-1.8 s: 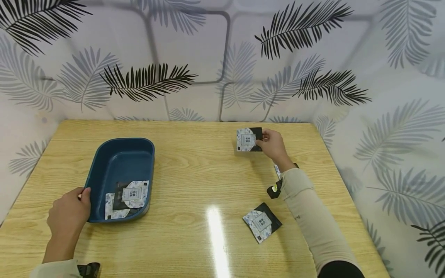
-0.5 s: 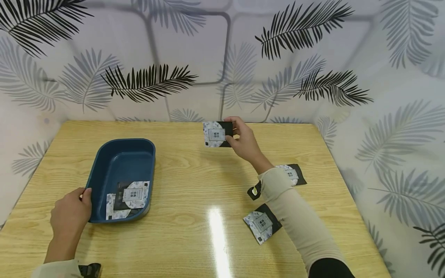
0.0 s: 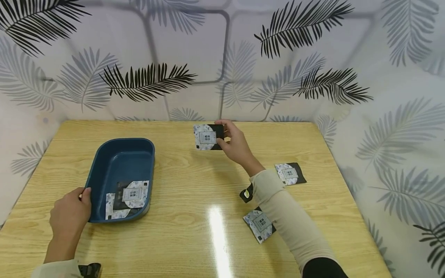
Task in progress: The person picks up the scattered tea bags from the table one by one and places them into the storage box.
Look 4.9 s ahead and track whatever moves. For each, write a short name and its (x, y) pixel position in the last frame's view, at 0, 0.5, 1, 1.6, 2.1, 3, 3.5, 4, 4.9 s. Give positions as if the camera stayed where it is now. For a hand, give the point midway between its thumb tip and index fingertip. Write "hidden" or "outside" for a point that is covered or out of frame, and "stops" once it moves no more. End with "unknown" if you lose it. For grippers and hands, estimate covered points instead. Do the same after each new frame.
black and white patterned tea bag: (209, 137) (201, 139) (194, 143) (183, 144) (174, 154) (149, 162) (144, 159) (134, 172) (126, 191)
right hand: (217, 132) (210, 134) (203, 137) (194, 138) (185, 147) (162, 151) (160, 149) (150, 160) (139, 177)

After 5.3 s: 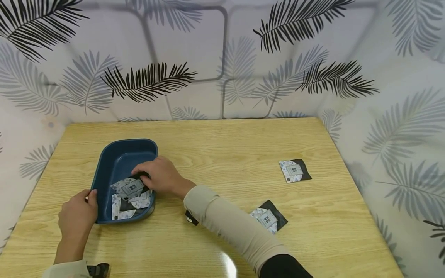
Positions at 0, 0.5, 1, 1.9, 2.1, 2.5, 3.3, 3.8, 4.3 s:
right hand: (145, 172) (146, 174) (147, 173) (220, 132) (232, 131) (255, 135) (284, 143) (290, 149) (294, 157)

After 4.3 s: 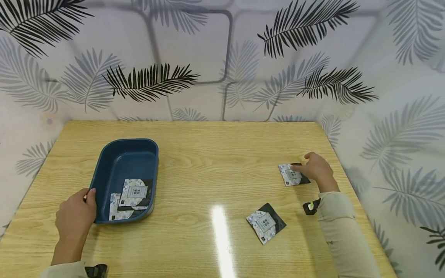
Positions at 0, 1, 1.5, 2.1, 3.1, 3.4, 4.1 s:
black and white patterned tea bag: (294, 175) (293, 174) (291, 173) (288, 169) (277, 156) (273, 157) (272, 157)
right hand: (294, 160) (291, 169) (292, 169) (293, 162) (282, 149) (278, 149) (271, 146)

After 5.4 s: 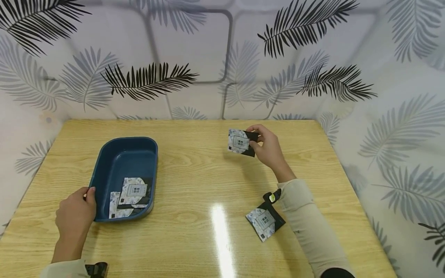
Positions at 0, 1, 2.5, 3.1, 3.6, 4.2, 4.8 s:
black and white patterned tea bag: (242, 143) (225, 143) (195, 127) (181, 128) (163, 132) (149, 134) (131, 140)
left hand: (102, 186) (100, 187) (100, 176) stops
right hand: (248, 137) (232, 138) (203, 123) (191, 122) (172, 126) (161, 127) (145, 133)

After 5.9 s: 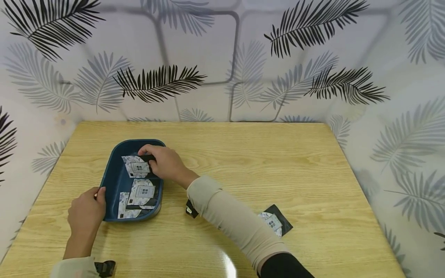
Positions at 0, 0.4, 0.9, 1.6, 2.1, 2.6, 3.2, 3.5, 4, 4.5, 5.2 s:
right hand: (152, 155) (152, 156) (149, 156) (174, 147) (195, 146) (200, 150) (211, 156) (224, 160) (238, 162) (243, 167) (251, 184)

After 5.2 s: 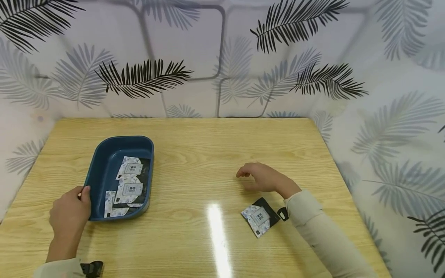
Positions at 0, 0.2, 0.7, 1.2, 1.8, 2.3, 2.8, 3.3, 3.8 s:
black and white patterned tea bag: (261, 217) (261, 217) (261, 217) (254, 211) (253, 204) (249, 194) (238, 186) (219, 164) (194, 150)
right hand: (240, 179) (242, 186) (246, 202) (247, 200) (247, 194) (245, 185) (236, 176) (223, 156) (205, 144)

